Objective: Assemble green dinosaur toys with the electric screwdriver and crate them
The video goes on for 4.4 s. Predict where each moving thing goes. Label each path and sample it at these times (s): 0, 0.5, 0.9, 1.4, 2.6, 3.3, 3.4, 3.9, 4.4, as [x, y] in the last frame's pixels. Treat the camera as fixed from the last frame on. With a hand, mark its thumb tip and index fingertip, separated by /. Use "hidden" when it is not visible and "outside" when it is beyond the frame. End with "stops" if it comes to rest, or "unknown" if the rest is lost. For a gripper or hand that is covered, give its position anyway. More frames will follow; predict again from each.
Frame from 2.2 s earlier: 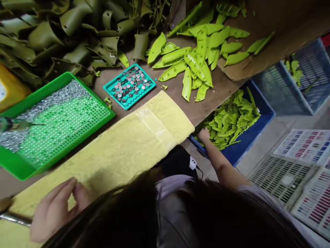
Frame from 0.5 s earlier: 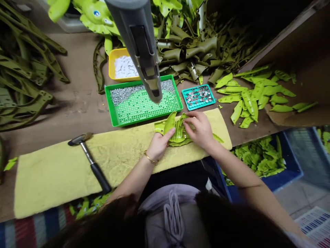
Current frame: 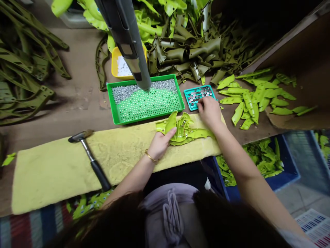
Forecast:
lime green hollow dinosaur shell half: [182, 131] [180, 131] [184, 141] [173, 134] [178, 128] stops
long olive lattice limb: hidden hidden hidden hidden [114, 161] [125, 143] [126, 143] [125, 144] [127, 141]
left hand: [177, 129]/[179, 129] [177, 128]/[179, 125] [179, 147]/[177, 136] [175, 158]/[169, 143] [153, 151]/[152, 137] [163, 144]/[163, 131] [162, 145]/[163, 131] [162, 143]/[163, 132] [166, 140]/[168, 129]
right hand: [198, 105]/[196, 105] [190, 129]/[186, 123] [190, 136]/[186, 131] [183, 137]/[185, 134] [181, 139]/[180, 137] [181, 141]/[179, 142] [181, 142]/[179, 142] [181, 141]/[179, 140] [179, 142]/[178, 139]

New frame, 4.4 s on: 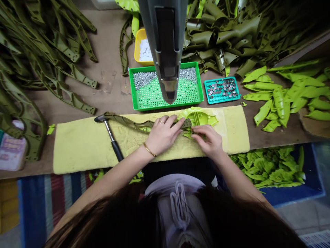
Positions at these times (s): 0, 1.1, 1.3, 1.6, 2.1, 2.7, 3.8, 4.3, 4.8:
lime green hollow dinosaur shell half: [196, 121] [190, 122] [190, 123] [191, 119] [200, 119] [197, 125] stops
long olive lattice limb: [143, 126] [136, 123] [141, 124] [149, 126] [149, 126] [145, 129] stops
left hand: [181, 130]/[183, 120] [143, 124]/[140, 129] [141, 126]/[134, 130] [193, 138]/[193, 131] [197, 129]/[196, 125] [190, 135]/[192, 129] [194, 137]/[190, 138] [192, 136]/[189, 138] [194, 134]/[188, 138]
right hand: [194, 134]/[193, 130] [192, 125]/[189, 120] [191, 126]/[188, 120] [200, 124]/[194, 118] [188, 138]/[201, 120] [195, 133]/[195, 131] [201, 137]/[200, 133] [197, 143]/[196, 140] [197, 140]/[196, 140]

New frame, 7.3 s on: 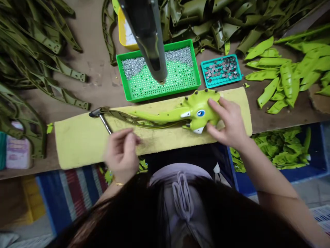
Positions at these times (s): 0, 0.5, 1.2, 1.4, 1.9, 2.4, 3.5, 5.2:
long olive lattice limb: [140, 122] [138, 119] [123, 106] [130, 108] [120, 113] [132, 116] [126, 127] [119, 121]
lime green dinosaur shell half with blue eye: [199, 114] [192, 115] [190, 116] [194, 113] [190, 112] [192, 115] [190, 116] [184, 117]
left hand: [143, 135]/[141, 133] [148, 133]/[145, 131] [144, 116]/[141, 117] [144, 121]/[131, 117] [166, 121]/[169, 111] [146, 128]/[158, 119] [201, 125]/[195, 112] [131, 116]/[138, 110]
right hand: [204, 127]/[202, 105] [201, 123]/[196, 104] [213, 103]/[212, 115] [211, 102]/[212, 116] [208, 120]/[205, 109] [190, 106]/[189, 94] unknown

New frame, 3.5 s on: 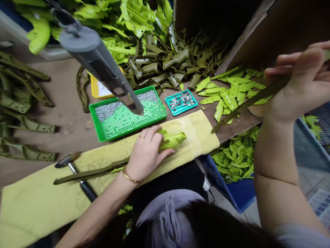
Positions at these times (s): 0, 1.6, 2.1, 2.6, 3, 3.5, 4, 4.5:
long olive lattice limb: [101, 170] [93, 165] [112, 162] [112, 162] [110, 161] [105, 162] [101, 164] [91, 167]
lime green dinosaur shell half with blue eye: [165, 142] [157, 145] [159, 145] [159, 145] [164, 140] [165, 143] stops
long olive lattice limb: [268, 91] hidden [225, 104] [241, 109] [251, 112] [234, 101] [234, 97] [236, 89]
left hand: [173, 149]/[164, 139] [102, 159]/[109, 152] [74, 105]/[66, 104] outside [166, 145]/[161, 133] [173, 152]/[164, 142] [172, 149]/[162, 138] [171, 148]/[171, 134]

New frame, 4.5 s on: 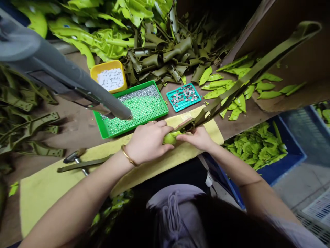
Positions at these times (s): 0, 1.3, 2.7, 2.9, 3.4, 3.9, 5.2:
long olive lattice limb: [95, 163] [91, 159] [86, 166] [84, 170] [120, 161] [78, 169] [80, 173]
lime green dinosaur shell half with blue eye: [168, 138] [164, 136] [156, 136] [155, 138] [160, 137] [162, 140] [167, 140]
long olive lattice limb: [245, 81] [216, 89] [198, 77] [197, 75] [197, 76] [210, 79] [225, 85]
short olive curved sleeve piece: hidden hidden hidden [216, 60] [192, 120] [182, 125] [187, 128]
left hand: [172, 146]/[172, 131] [171, 143]/[172, 129] [171, 137]/[169, 122] [170, 137]/[167, 123] [174, 135]/[172, 121] [177, 139]/[175, 126] [182, 146]/[175, 133]
right hand: [175, 139]/[175, 131] [199, 71]/[199, 62] [201, 69]/[206, 67] [210, 66]/[215, 69] [195, 124]/[190, 115] [184, 129]/[179, 123] [178, 135]/[177, 130]

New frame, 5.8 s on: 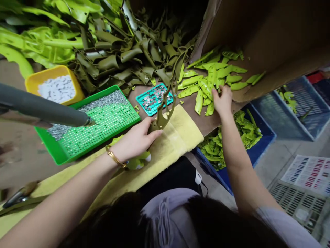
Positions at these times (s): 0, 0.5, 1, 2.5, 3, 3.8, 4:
long olive lattice limb: [28, 201] [28, 204] [28, 207] [19, 207] [45, 195] [49, 215] [47, 213]
lime green dinosaur shell half with blue eye: [134, 158] [135, 162] [135, 162] [126, 164] [130, 162] [131, 173] [131, 173]
long olive lattice limb: [170, 88] [174, 92] [173, 95] [168, 91] [172, 93] stops
short olive curved sleeve piece: [156, 124] [158, 127] [158, 127] [152, 127] [155, 132] [158, 132] [159, 132]
small lime green leaf-shaped cover: hidden hidden hidden [216, 76] [160, 118] [173, 116] [171, 116]
left hand: [163, 131]/[157, 126] [163, 131]/[162, 126] [162, 131]/[159, 128] [156, 130]/[154, 126] [160, 132]/[159, 130] [162, 138]/[157, 115] [162, 137]/[160, 115]
right hand: [213, 88]/[218, 88] [217, 78]/[214, 79] [196, 84]/[187, 80] [217, 61]/[209, 72] [180, 116]/[169, 117] [179, 113]/[169, 112] [174, 115]/[165, 112]

